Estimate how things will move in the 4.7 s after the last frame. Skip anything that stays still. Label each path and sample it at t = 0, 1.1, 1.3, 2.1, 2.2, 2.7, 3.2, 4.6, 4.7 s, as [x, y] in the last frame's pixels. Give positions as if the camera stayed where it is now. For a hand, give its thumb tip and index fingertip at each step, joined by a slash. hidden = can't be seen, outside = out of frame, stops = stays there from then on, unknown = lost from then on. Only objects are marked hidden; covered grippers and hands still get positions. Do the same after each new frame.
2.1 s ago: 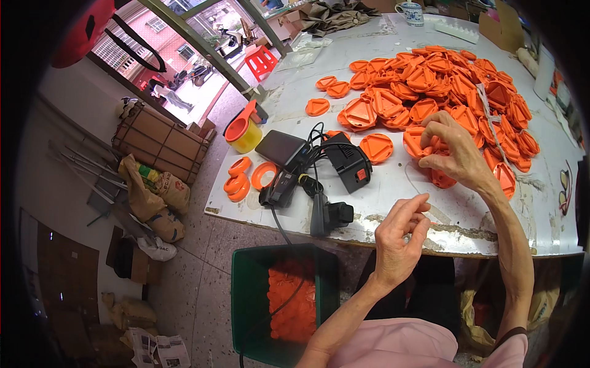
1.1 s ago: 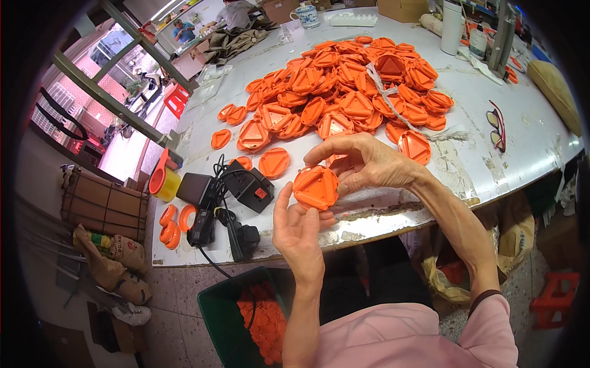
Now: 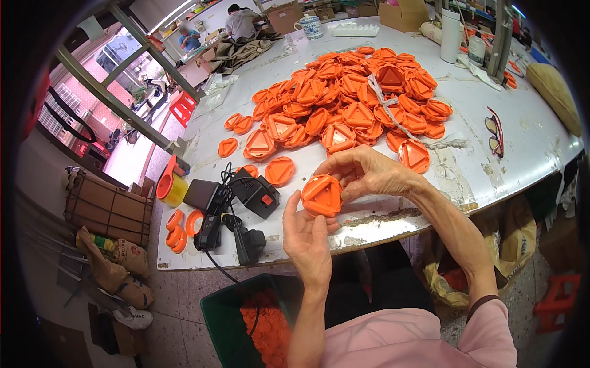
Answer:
orange plastic disc with triangle recess: [322, 196] [325, 197] [323, 200] [321, 197] [321, 197] [322, 196] [321, 195] [316, 204] [315, 206]
left hand: [321, 217]/[298, 192] [316, 213]/[303, 194] [315, 212]/[303, 193] [316, 217]/[302, 197] [317, 217]/[302, 197] [326, 217]/[302, 195] [323, 215]/[306, 195] [313, 219]/[303, 202] [311, 221]/[301, 204]
right hand: [344, 202]/[317, 177] [348, 208]/[321, 179] [348, 213]/[320, 186] [344, 202]/[322, 182] [343, 199]/[322, 181] [341, 193]/[323, 178] [341, 195]/[321, 179] [344, 209]/[323, 194] [343, 210]/[321, 195]

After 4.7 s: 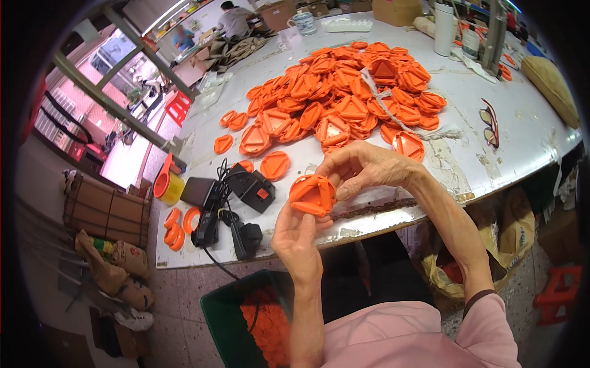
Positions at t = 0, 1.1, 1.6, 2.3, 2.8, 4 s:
orange plastic disc with triangle recess: hidden [340, 160] [340, 160] [333, 180] [330, 183] [332, 186]
left hand: [309, 210]/[299, 193] [292, 339]/[289, 336] [311, 281]/[305, 269] [323, 198]/[309, 176] [320, 199]/[309, 180] [323, 200]/[313, 185]
right hand: [340, 198]/[319, 184] [345, 152]/[338, 143] [345, 160]/[342, 140] [344, 200]/[321, 161] [347, 200]/[326, 157] [351, 184]/[336, 167]

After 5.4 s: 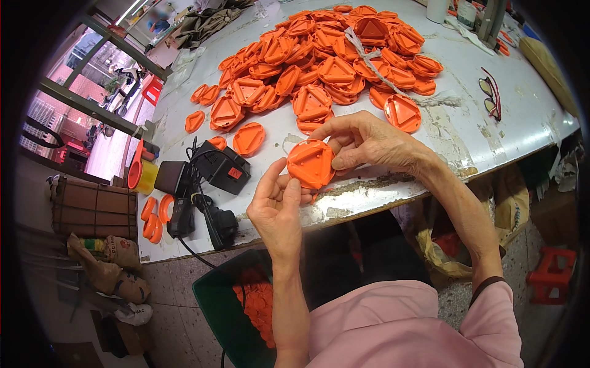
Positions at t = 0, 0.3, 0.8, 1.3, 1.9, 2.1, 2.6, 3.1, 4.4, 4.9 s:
orange plastic disc with triangle recess: [312, 164] [314, 164] [315, 165] [313, 163] [314, 160] [318, 158] [445, 232] hidden hidden hidden
left hand: [294, 179]/[285, 159] [302, 180]/[290, 158] [308, 185]/[292, 158] [300, 182]/[288, 159] [299, 177]/[289, 159] [296, 180]/[286, 162] [287, 180]/[279, 162] [306, 186]/[298, 169] [309, 194]/[306, 179] [324, 189]/[321, 178]
right hand: [333, 166]/[314, 144] [334, 167]/[315, 144] [335, 164]/[317, 145] [332, 168]/[319, 143] [331, 161]/[316, 137] [333, 159]/[319, 132] [457, 238]/[451, 220] [450, 241]/[452, 234] [326, 130]/[316, 112] [278, 149]/[244, 136]

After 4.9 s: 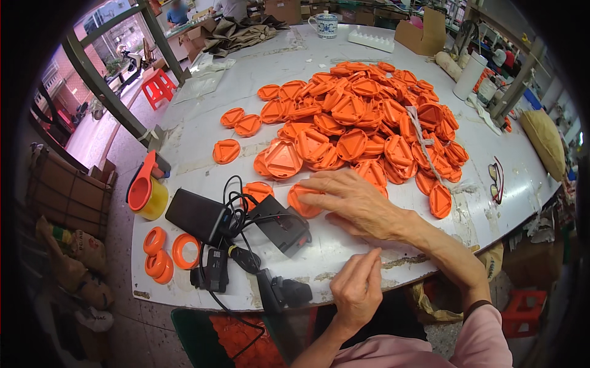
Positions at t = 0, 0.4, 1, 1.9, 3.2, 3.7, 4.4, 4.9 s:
orange plastic disc with triangle recess: [305, 200] [322, 190] [339, 204] [360, 229] [360, 231] [358, 232] [376, 289] [267, 342]
left hand: [374, 260]/[375, 251] [378, 260]/[379, 250] [363, 263]/[358, 246] [348, 249]/[327, 226] [350, 250]/[327, 225] [352, 250]/[327, 226] [368, 306]/[353, 281] [265, 347]/[265, 346]
right hand: [333, 214]/[306, 197] [339, 197]/[328, 179] [346, 202]/[330, 183] [371, 220]/[346, 209] [377, 221]/[350, 211] [373, 222]/[348, 213] [382, 213]/[365, 206] [383, 210]/[371, 199]

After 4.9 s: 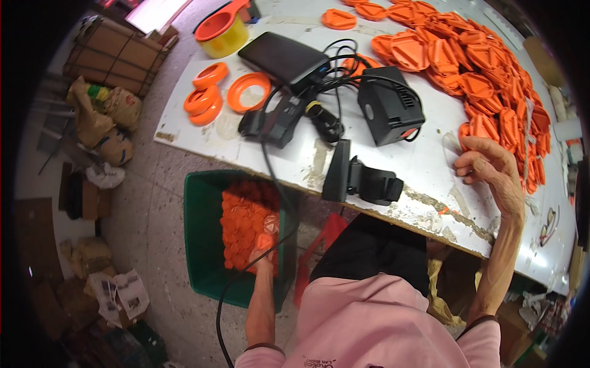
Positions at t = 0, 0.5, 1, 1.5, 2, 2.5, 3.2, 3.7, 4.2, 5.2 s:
orange plastic disc with triangle recess: hidden hidden hidden [448, 119] [439, 161] [438, 162] [440, 167] stops
left hand: [260, 247]/[261, 246] [280, 251]/[276, 239] [415, 269]/[428, 257] [436, 194]/[429, 148] [432, 176]/[416, 140] [434, 183]/[417, 140] [431, 184]/[421, 147] [433, 185]/[420, 145] [430, 181]/[415, 140] [439, 186]/[420, 140]
right hand: [475, 160]/[463, 143] [473, 122]/[473, 103] [420, 84]/[424, 62] [461, 135]/[468, 130] [461, 160]/[459, 155] [462, 165]/[454, 148] [461, 176]/[449, 151] [469, 172]/[451, 153] [468, 168]/[447, 146] [467, 182]/[450, 153]

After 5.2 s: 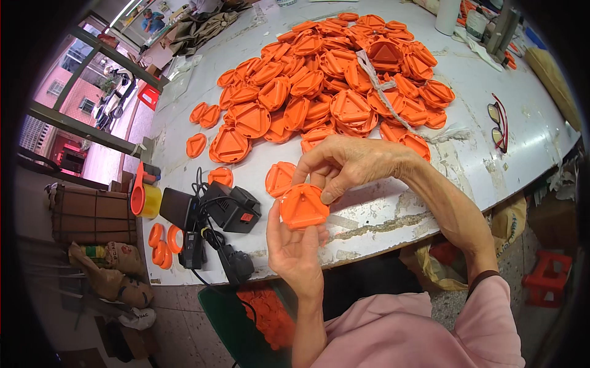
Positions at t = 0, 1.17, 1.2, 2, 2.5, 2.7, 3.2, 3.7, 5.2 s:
orange plastic disc with triangle recess: [303, 206] [296, 217] [295, 218] [296, 218] [300, 207] [298, 207] [298, 206] [427, 247] hidden
orange plastic disc with triangle recess: [414, 148] [414, 148] [414, 148] [414, 148] [414, 148] [414, 148] [414, 148] [414, 148] [378, 175]
left hand: [313, 223]/[276, 202] [295, 224]/[271, 203] [295, 224]/[271, 202] [295, 221]/[276, 206] [297, 221]/[276, 199] [297, 224]/[277, 200] [297, 224]/[271, 200] [292, 223]/[264, 201] [333, 206]/[314, 176]
right hand: [330, 203]/[302, 193] [326, 224]/[297, 210] [325, 223]/[297, 210] [317, 221]/[295, 203] [320, 203]/[298, 190] [318, 210]/[297, 193] [319, 203]/[295, 188] [444, 249]/[432, 229] [394, 180]/[393, 165]

